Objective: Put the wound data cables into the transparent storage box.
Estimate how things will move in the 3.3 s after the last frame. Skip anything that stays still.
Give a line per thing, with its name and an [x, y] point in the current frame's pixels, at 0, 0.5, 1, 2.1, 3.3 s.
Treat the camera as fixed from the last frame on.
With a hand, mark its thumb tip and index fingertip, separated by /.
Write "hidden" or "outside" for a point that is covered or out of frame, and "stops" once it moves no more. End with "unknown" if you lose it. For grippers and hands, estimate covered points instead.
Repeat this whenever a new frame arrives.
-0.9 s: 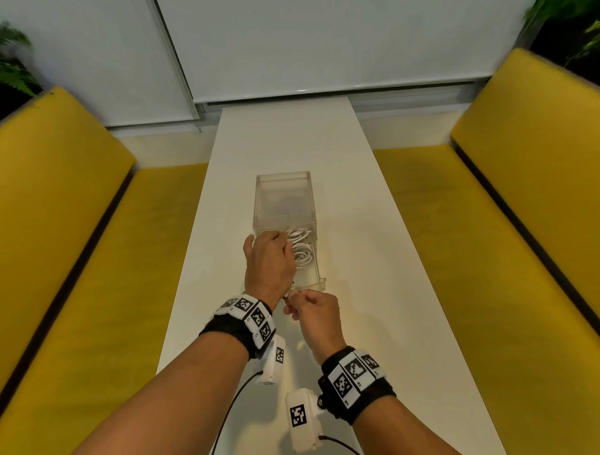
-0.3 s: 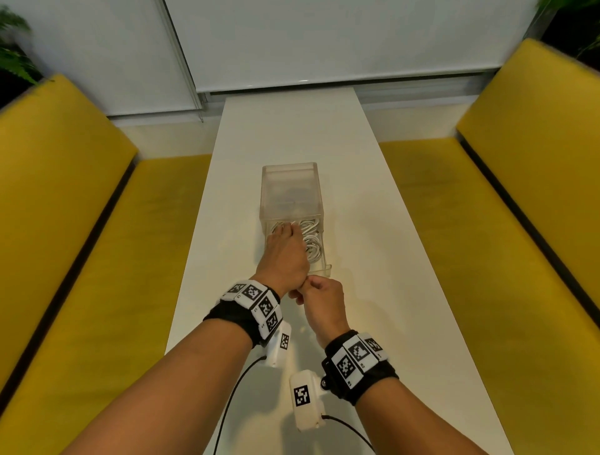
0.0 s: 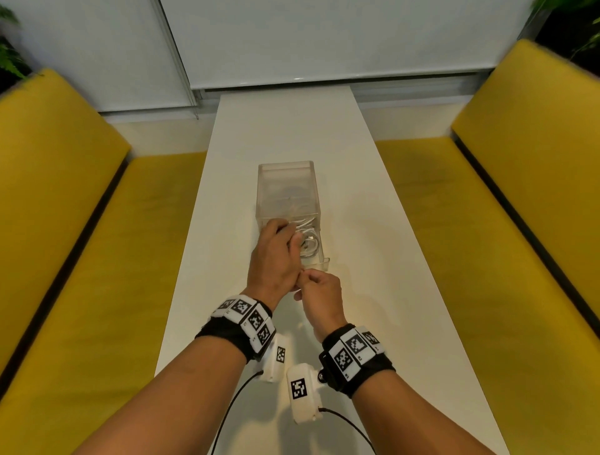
transparent storage box drawer: [300, 248] [297, 246] [297, 243] [300, 233] [294, 230]
coiled white data cables: [307, 238] [299, 237] [302, 236] [307, 227] [295, 225]
left hand: [297, 234]/[296, 228] [290, 248]/[290, 249] [295, 247]/[281, 260] [301, 215]/[290, 235] [277, 227]/[278, 232]
right hand: [302, 282]/[292, 290] [296, 272]/[286, 279] [297, 269]/[288, 275] [300, 259]/[287, 260] [294, 251]/[284, 250]

